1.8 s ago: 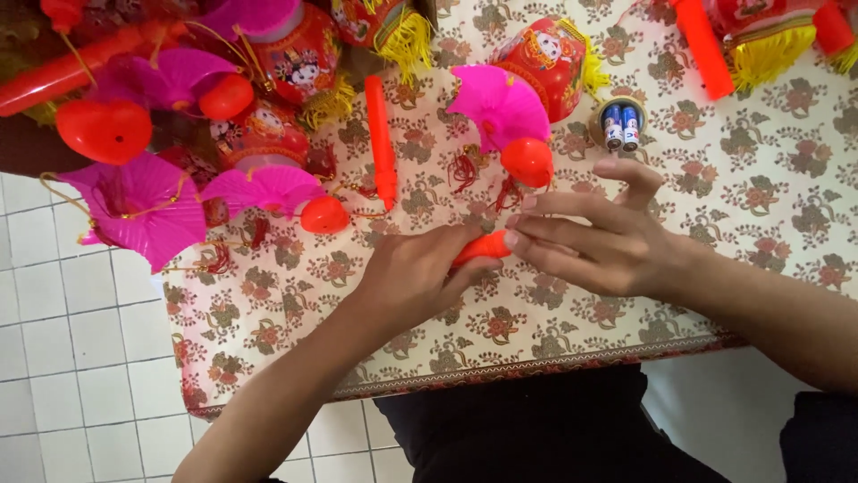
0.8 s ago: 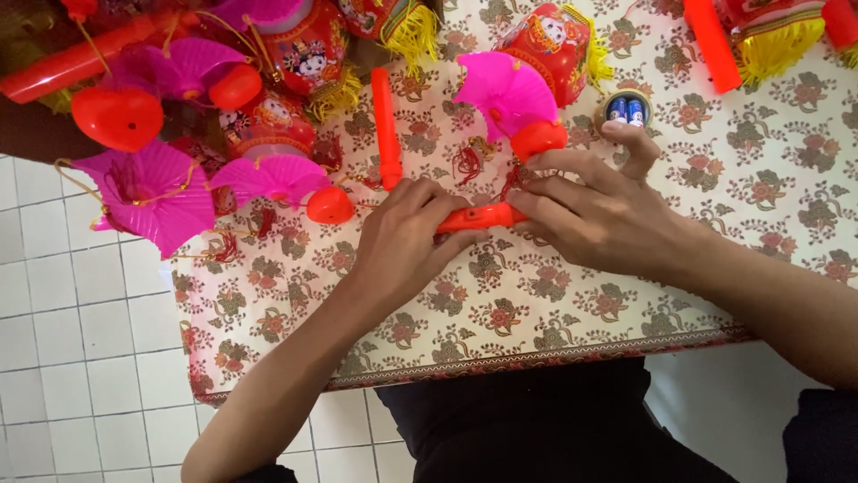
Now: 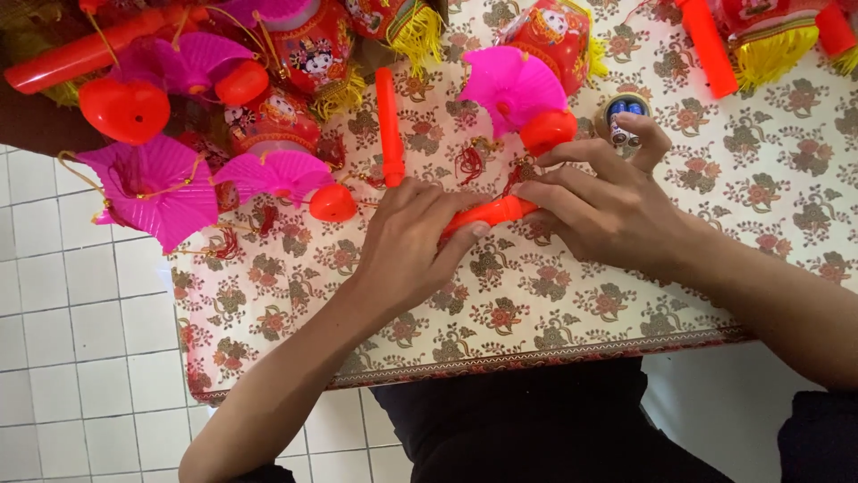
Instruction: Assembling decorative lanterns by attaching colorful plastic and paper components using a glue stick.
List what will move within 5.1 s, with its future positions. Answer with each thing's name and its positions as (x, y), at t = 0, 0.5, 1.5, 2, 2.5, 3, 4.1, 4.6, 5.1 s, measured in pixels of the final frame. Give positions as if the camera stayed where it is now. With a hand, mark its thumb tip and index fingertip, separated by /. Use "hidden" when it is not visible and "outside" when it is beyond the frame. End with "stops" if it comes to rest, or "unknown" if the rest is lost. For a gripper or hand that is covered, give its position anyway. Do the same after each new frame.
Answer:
red lantern with pink roof and yellow fringe: (535, 67) (535, 67) (535, 67) (535, 67) (535, 67) (535, 67) (518, 115) (476, 149) (452, 163)
red plastic lantern handle: (475, 216) (474, 215) (478, 212) (476, 215) (475, 214) (482, 220) (439, 198) (373, 192) (343, 176)
left hand: (479, 223)/(479, 196) (484, 229)/(475, 199) (486, 221)/(477, 196) (484, 220)/(477, 202) (480, 220)/(467, 206) (477, 218)/(464, 219) (457, 218)/(442, 203) (474, 241)/(387, 156) (456, 256)/(379, 167)
right hand: (519, 206)/(525, 196) (516, 205)/(526, 197) (518, 213)/(530, 193) (517, 213)/(526, 197) (511, 221)/(521, 199) (516, 221)/(523, 200) (525, 149)/(537, 64) (481, 211)/(507, 113) (527, 153)/(513, 142)

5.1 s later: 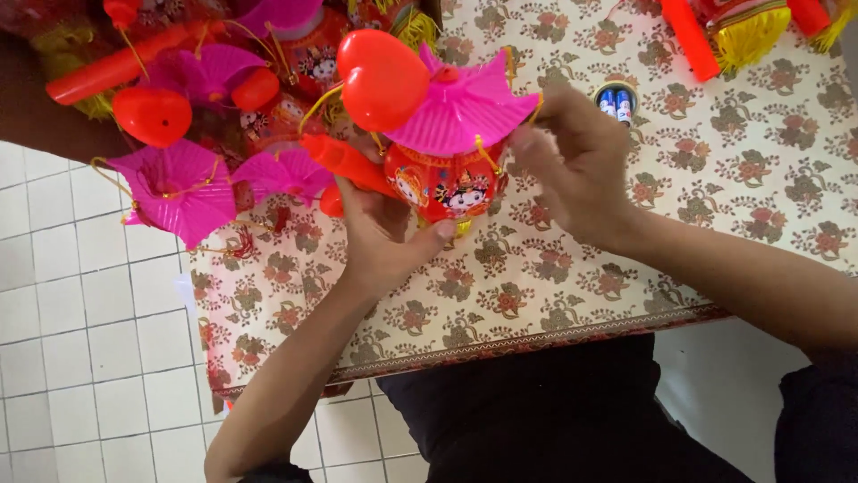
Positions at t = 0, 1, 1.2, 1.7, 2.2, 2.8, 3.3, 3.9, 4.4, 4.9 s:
red lantern with pink roof and yellow fringe: (450, 145) (449, 179) (440, 175) (447, 139) (442, 140) (445, 145) (438, 142) (461, 137) (425, 149) (461, 200)
red plastic lantern handle: (351, 165) (348, 161) (336, 160) (361, 183) (374, 179) (381, 191) (389, 191) (362, 173) (338, 139) (372, 144)
left hand: (458, 235)/(384, 156) (417, 248)/(374, 149) (410, 250)/(372, 155) (461, 221)/(388, 153) (469, 208)/(398, 142) (477, 212)/(386, 141) (443, 187)/(391, 163) (464, 225)/(373, 147) (399, 222)/(371, 135) (393, 249)/(401, 162)
right hand: (518, 134)/(506, 127) (551, 146)/(549, 122) (536, 168)/(531, 187) (539, 182)/(535, 166) (485, 195)/(480, 145) (488, 241)/(472, 188) (457, 270)/(432, 236) (654, 160)/(617, 172) (546, 138)/(527, 153) (524, 150)/(517, 156)

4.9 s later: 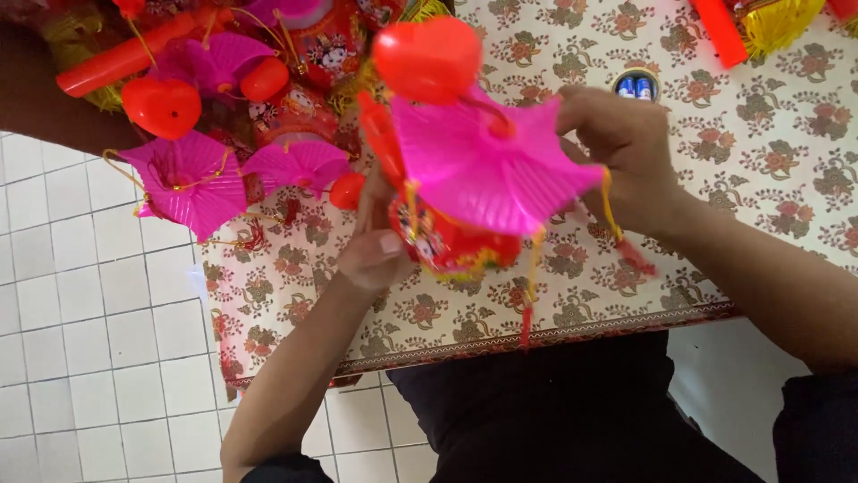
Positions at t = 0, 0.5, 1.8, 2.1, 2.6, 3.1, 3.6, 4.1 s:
red lantern with pink roof and yellow fringe: (472, 195) (452, 119) (501, 108) (511, 99) (487, 115) (417, 114) (402, 109) (423, 105)
red plastic lantern handle: (381, 137) (362, 164) (370, 165) (367, 159) (356, 157) (333, 162) (316, 162) (354, 170)
left hand: (402, 245)/(411, 155) (464, 205)/(393, 137) (432, 168)/(433, 174) (414, 164)/(422, 165) (415, 155)/(410, 141) (400, 159)/(400, 148) (361, 163)/(364, 135) (415, 168)/(402, 143)
right hand: (538, 142)/(530, 148) (576, 133)/(559, 105) (554, 144)/(524, 72) (564, 154)/(548, 71) (530, 161)/(515, 85) (473, 207)/(475, 142) (477, 223)/(493, 242) (495, 178)/(487, 185)

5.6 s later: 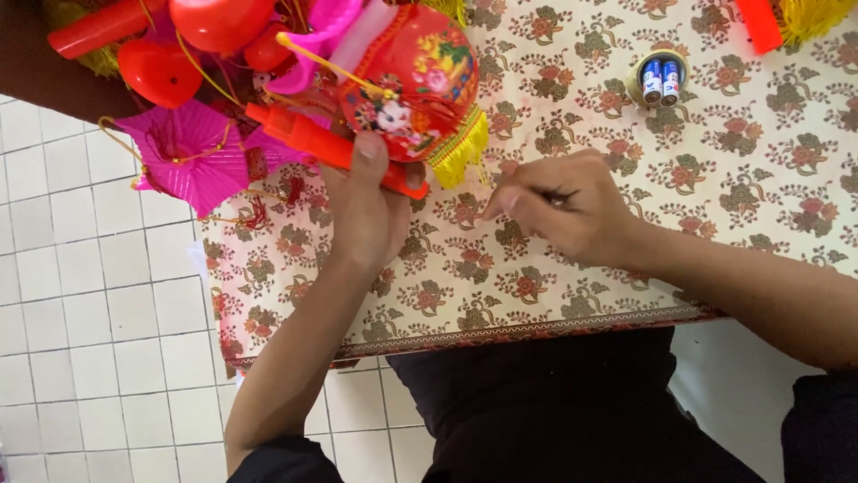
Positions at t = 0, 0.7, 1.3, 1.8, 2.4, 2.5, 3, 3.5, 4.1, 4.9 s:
red lantern with pink roof and yellow fringe: (399, 74) (434, 93) (430, 109) (402, 95) (408, 98) (404, 93) (447, 123) (427, 123) (436, 126) (388, 98)
red plastic lantern handle: (332, 149) (351, 153) (366, 165) (336, 156) (341, 162) (334, 154) (355, 170) (329, 165) (337, 169) (304, 154)
left hand: (367, 141)/(374, 110) (450, 165)/(393, 85) (474, 188)/(408, 105) (427, 158)/(384, 119) (428, 161)/(390, 119) (404, 155)/(381, 119) (443, 211)/(402, 108) (393, 195)/(382, 99) (391, 218)/(413, 165) (341, 171)/(349, 99)
right hand: (497, 190)/(493, 212) (492, 190)/(500, 213) (479, 202)/(489, 189) (472, 209)/(482, 204) (470, 224)/(481, 228) (469, 224)/(476, 229) (503, 188)/(523, 196) (479, 216)/(480, 200) (473, 214)/(502, 224) (499, 192)/(496, 202)

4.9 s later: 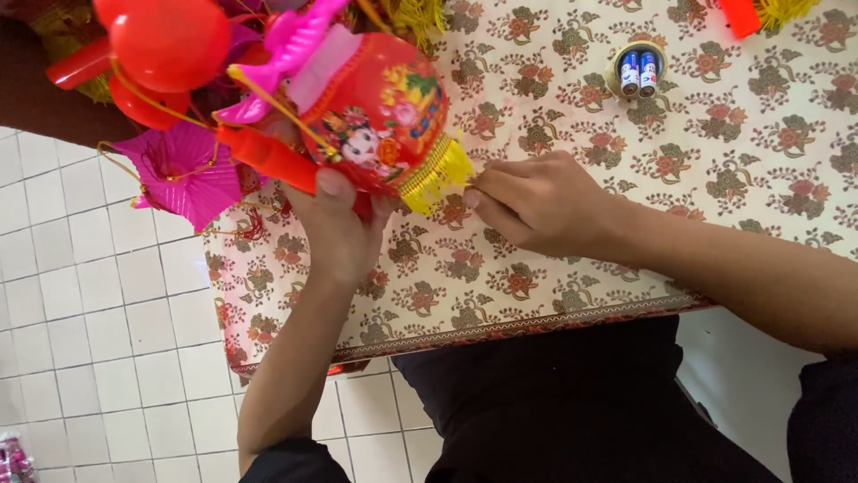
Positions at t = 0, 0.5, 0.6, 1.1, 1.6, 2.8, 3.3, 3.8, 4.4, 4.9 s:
red lantern with pink roof and yellow fringe: (362, 105) (413, 117) (401, 112) (423, 112) (446, 103) outside outside outside outside outside
red plastic lantern handle: (284, 164) (346, 180) (330, 180) (347, 165) (389, 166) outside outside hidden hidden hidden
left hand: (317, 178)/(327, 108) (430, 195)/(369, 118) (412, 194)/(367, 131) (424, 173)/(415, 170) (359, 154)/(436, 135) outside outside outside outside outside
right hand: (479, 189)/(478, 199) (499, 177)/(505, 176) (496, 178)/(503, 178) (521, 161)/(514, 100) (494, 159)/(507, 69) unknown

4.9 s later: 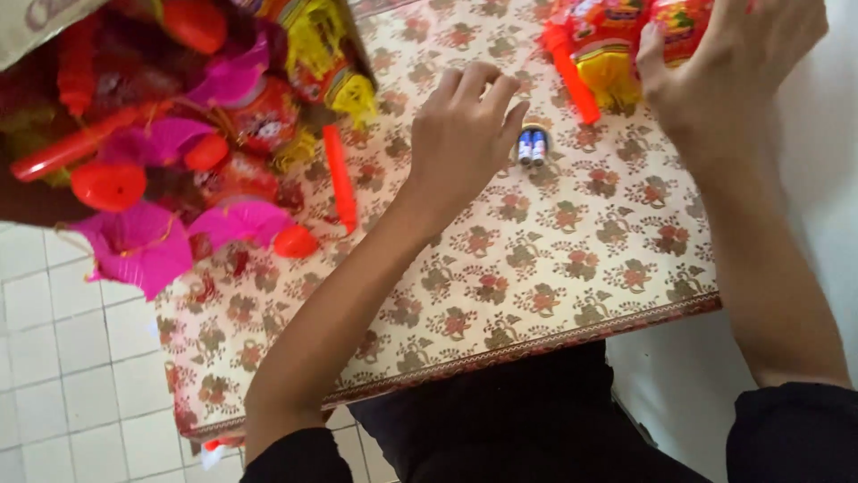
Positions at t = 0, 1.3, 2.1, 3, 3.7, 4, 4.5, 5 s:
red lantern with pink roof and yellow fringe: (681, 27) hidden (627, 59) (627, 59) (627, 59) (627, 59) hidden hidden
red lantern with pink roof and yellow fringe: (239, 199) (297, 210) (433, 107) (416, 101) stops
red plastic lantern handle: (339, 177) hidden (435, 238) (413, 233) (416, 245) stops
left hand: (522, 98)/(516, 87) (227, 282)/(214, 252) (416, 240)/(418, 228) (410, 245)/(398, 222) (401, 237)/(406, 224) (427, 253)/(402, 228) (398, 224)/(396, 235) (421, 251)/(397, 225)
right hand: (645, 23)/outside (311, 180)/(297, 186) (479, 98)/(470, 103) (456, 129)/(447, 86) (424, 245)/(431, 224) (423, 236)/(431, 225) (429, 245)/(435, 221) (431, 242)/(435, 221)

